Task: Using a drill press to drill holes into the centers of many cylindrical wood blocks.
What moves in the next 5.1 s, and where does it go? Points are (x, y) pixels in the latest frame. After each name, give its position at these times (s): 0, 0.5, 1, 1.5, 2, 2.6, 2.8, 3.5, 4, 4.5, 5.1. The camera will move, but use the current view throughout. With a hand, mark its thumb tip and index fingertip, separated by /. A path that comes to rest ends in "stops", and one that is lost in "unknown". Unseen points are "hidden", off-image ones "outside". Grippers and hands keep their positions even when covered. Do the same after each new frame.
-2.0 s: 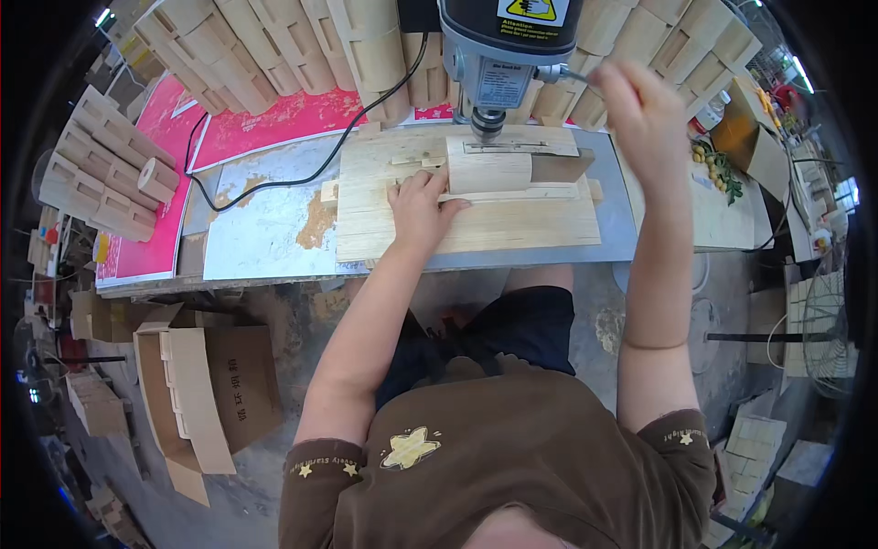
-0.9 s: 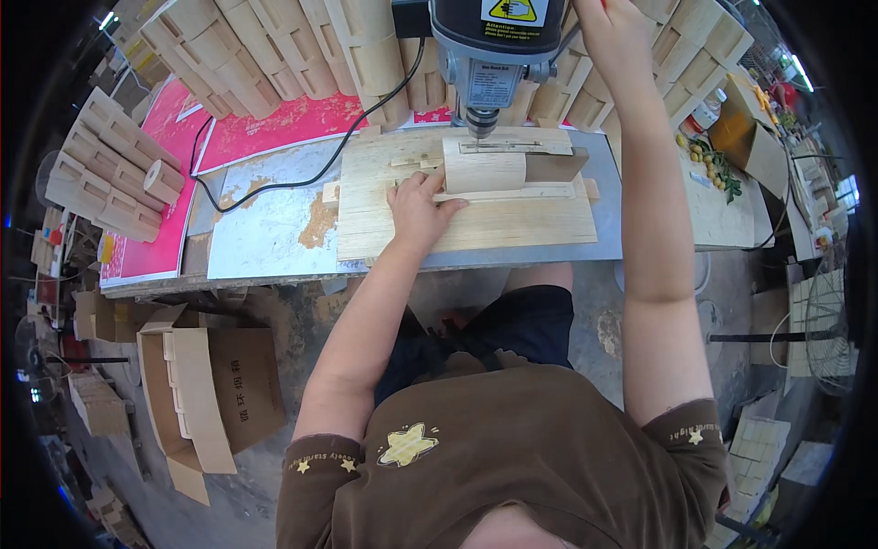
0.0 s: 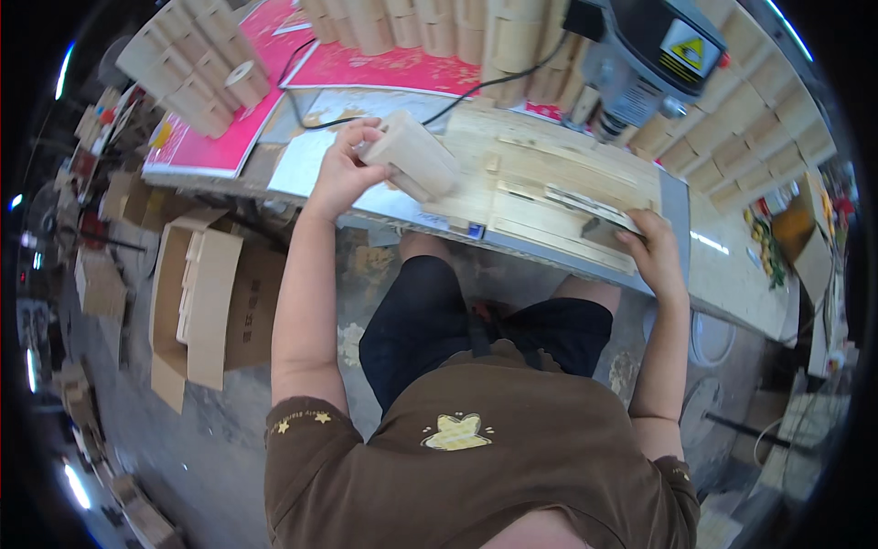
cylindrical wood block: (413, 155) (325, 156) (255, 89) (229, 68) stops
cylindrical wood block: (521, 10) (521, 10) (521, 10) (521, 10) (521, 10) outside outside (491, 214) (517, 214) (556, 215) (556, 163)
wooden holding jig with metal guide: (598, 228) (583, 233) (588, 241) (599, 267) (583, 256) (574, 237) (575, 235) (580, 226) (588, 228) (604, 231) (606, 182)
left hand: (391, 171)/(383, 138) (339, 180)/(297, 158) (274, 105)/(242, 104) (242, 74)/(217, 82) (284, 33)/(251, 37) (539, 7)/outside (516, 10)/outside (467, 236)/(498, 179) (507, 242)/(531, 171) (494, 171)/(496, 154) (527, 203)/(519, 157)
right hand: (623, 235)/(625, 216) (613, 240)/(617, 220) (620, 251)/(626, 233) (625, 275)/(632, 255) (611, 267)/(618, 244) (602, 252)/(611, 230) (600, 251)/(611, 229) (606, 232)/(611, 210) (612, 235)/(618, 211) (610, 236)/(618, 210) (609, 185)/(617, 161)

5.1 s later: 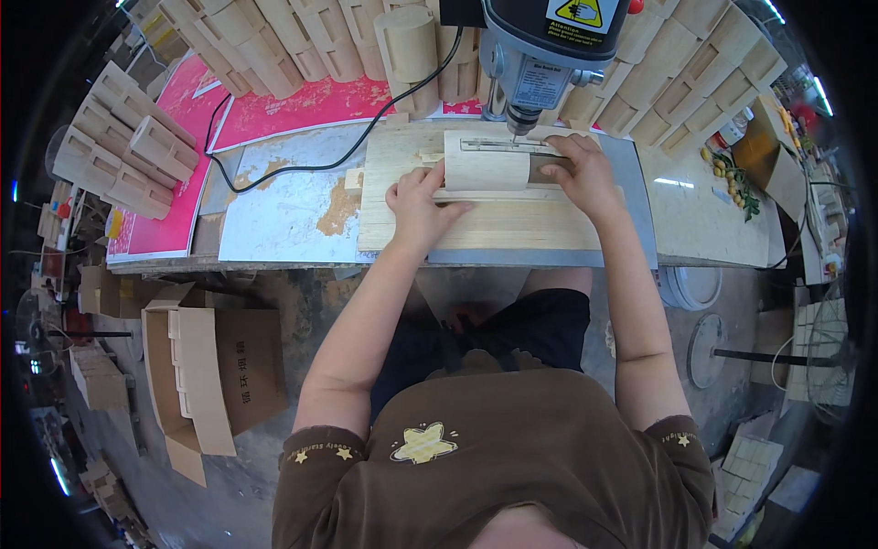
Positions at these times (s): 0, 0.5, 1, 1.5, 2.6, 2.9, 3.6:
cylindrical wood block: (486, 161) (482, 164) (481, 164) (483, 164) (516, 164) (514, 163) (510, 173)
wooden holding jig with metal guide: (543, 166) (545, 169) (545, 168) (546, 168) (561, 170) (572, 171) (565, 180)
drill press feed lever with red knob: (626, 22) (608, 37) (602, 98) (596, 107) (591, 112) (604, 97) (605, 28)
left hand: (466, 209)/(447, 164) (460, 205)/(450, 165) (459, 202)/(448, 181) (461, 203)/(449, 164) (491, 204)/(481, 163) (490, 204)/(479, 164) (483, 199)/(475, 172)
right hand: (547, 168)/(549, 141) outside (604, 136)/(603, 126) (594, 150)/(593, 139) (580, 150)/(579, 145) (618, 120)/(617, 118) (556, 191)/(562, 158)

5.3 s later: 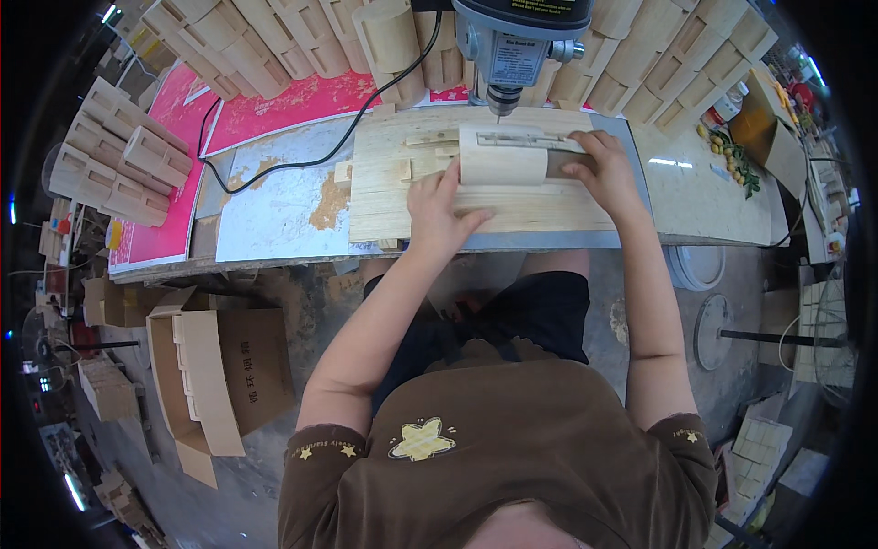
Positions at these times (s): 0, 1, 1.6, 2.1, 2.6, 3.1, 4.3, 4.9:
cylindrical wood block: (503, 156) (469, 149) (471, 148) (504, 147) (500, 143) (507, 144) (371, 210) (493, 192)
wooden holding jig with metal guide: (560, 163) (533, 152) (534, 149) (565, 152) (560, 146) (566, 146) (531, 197) (551, 193)
drill press feed lever with red knob: hidden (596, 51) (575, 87) (590, 15) (583, 77) (589, 86) hidden hidden
left hand: (485, 215)/(458, 161) (457, 191)/(441, 148) (453, 190)/(437, 149) (483, 189)/(468, 145) (480, 189)/(462, 150) (487, 186)/(468, 146) (338, 191)/(339, 205) (467, 205)/(442, 187)
right hand: (567, 168)/(570, 136) (621, 15)/(621, 31) (566, 126)/(566, 117) outside (585, 114)/(580, 107) (593, 111)/(587, 103) (559, 189)/(561, 168) (552, 196)/(553, 170)

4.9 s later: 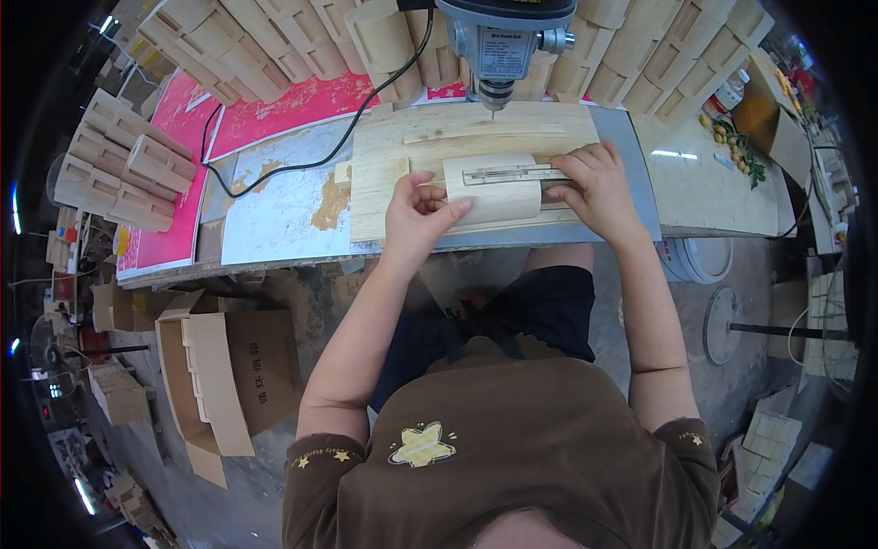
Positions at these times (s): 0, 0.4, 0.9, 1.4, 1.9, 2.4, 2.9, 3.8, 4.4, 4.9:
cylindrical wood block: (492, 188) (493, 167) (467, 140) (466, 141) (468, 144) (467, 144) (470, 144) (499, 140) stops
wooden holding jig with metal guide: (551, 188) (555, 169) (534, 143) (532, 144) (538, 144) (536, 144) (540, 144) (564, 144) stops
drill press feed lever with red knob: hidden hidden outside outside (591, 3) (581, 76) (595, 43) (581, 73) (583, 40) outside
left hand: (466, 202)/(442, 185) (479, 216)/(453, 165) (455, 190)/(434, 152) (450, 189)/(436, 158) (450, 185)/(434, 163) (447, 188)/(432, 158) (453, 188)/(439, 156) (477, 182)/(462, 153) (475, 185)/(461, 150) (480, 175)/(461, 148)
right hand: (553, 190)/(553, 164) (553, 177)/(557, 138) (533, 149)/(537, 111) (543, 127)/(553, 90) outside (576, 114)/(574, 105) (610, 27)/(607, 30) (589, 108)/(579, 104) (612, 18)/(610, 12) (571, 125)/(571, 105)

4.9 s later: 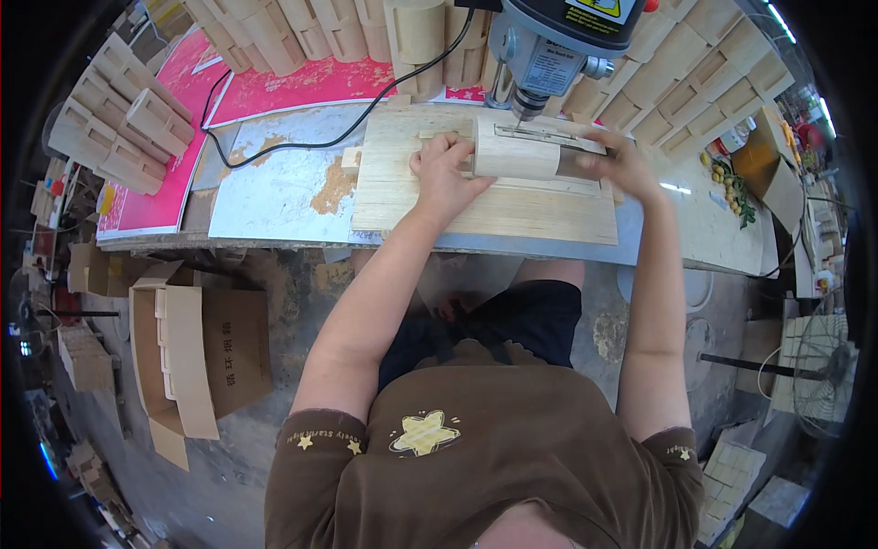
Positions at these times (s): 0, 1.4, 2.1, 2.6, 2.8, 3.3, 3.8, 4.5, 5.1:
cylindrical wood block: (517, 148) (164, 148) (124, 92) stops
cylindrical wood block: (416, 27) (416, 27) (416, 27) (416, 27) (416, 27) (418, 23) (387, 23) (421, 226) (473, 224)
wooden holding jig with metal guide: (572, 162) (534, 220) (545, 248) (548, 251) (540, 247) (517, 233) (514, 221) (520, 218) (528, 219)
left hand: (489, 181)/(475, 152) (191, 160)/(168, 158) (136, 96)/(116, 110) (136, 97)/(116, 116) (155, 89)/(125, 109) (432, 48)/(406, 13) (407, 55)/(362, 10) (401, 253)/(425, 186) (446, 204)/(415, 159)
right hand: (586, 147)/(588, 128) (577, 228)/(585, 211) (583, 248)/(592, 235) (586, 253)/(595, 239) (582, 251)/(587, 234) (565, 243)/(571, 227) (555, 235)/(563, 222) (563, 218)/(565, 201) (559, 223)/(562, 203)

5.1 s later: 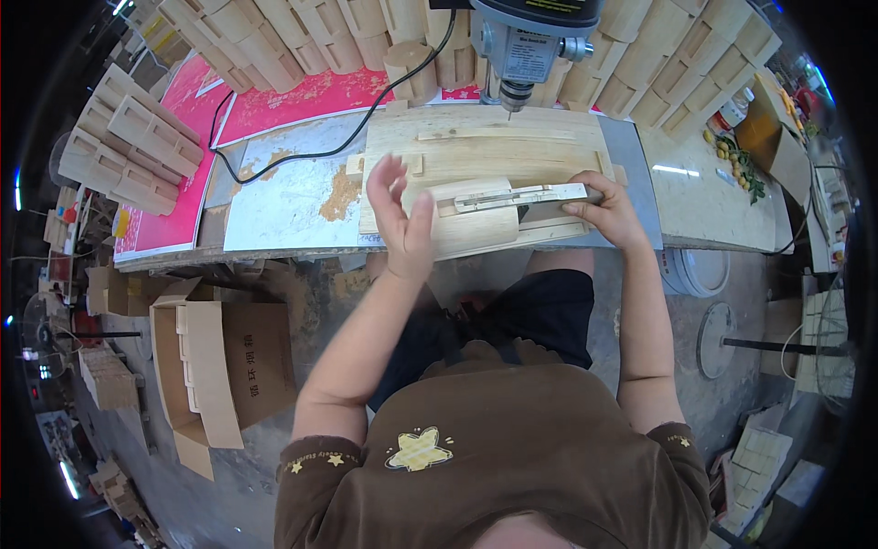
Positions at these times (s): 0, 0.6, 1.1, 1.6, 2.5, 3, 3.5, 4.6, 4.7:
cylindrical wood block: (473, 217) (512, 163) (488, 145) (489, 144) (484, 147) (483, 144) (509, 147) stops
wooden holding jig with metal guide: (532, 210) (574, 172) (550, 149) (551, 149) (546, 151) (545, 150) (570, 154) stops
drill press feed lever with red knob: outside outside outside outside (593, 89) (589, 88) (590, 24) (604, 31) (605, 17)
left hand: (447, 200)/(413, 160) (493, 221)/(466, 168) (468, 191)/(447, 148) (464, 186)/(452, 158) (462, 188)/(451, 159) (461, 183)/(450, 163) (486, 184)/(476, 164) (488, 183)/(476, 157) (491, 182)/(479, 157)
right hand: (564, 211)/(565, 191) (584, 179)/(593, 157) (558, 154)/(572, 128) (582, 110)/(592, 84) (586, 128)/(584, 119) (582, 125)/(580, 121) outside outside/(615, 2) outside

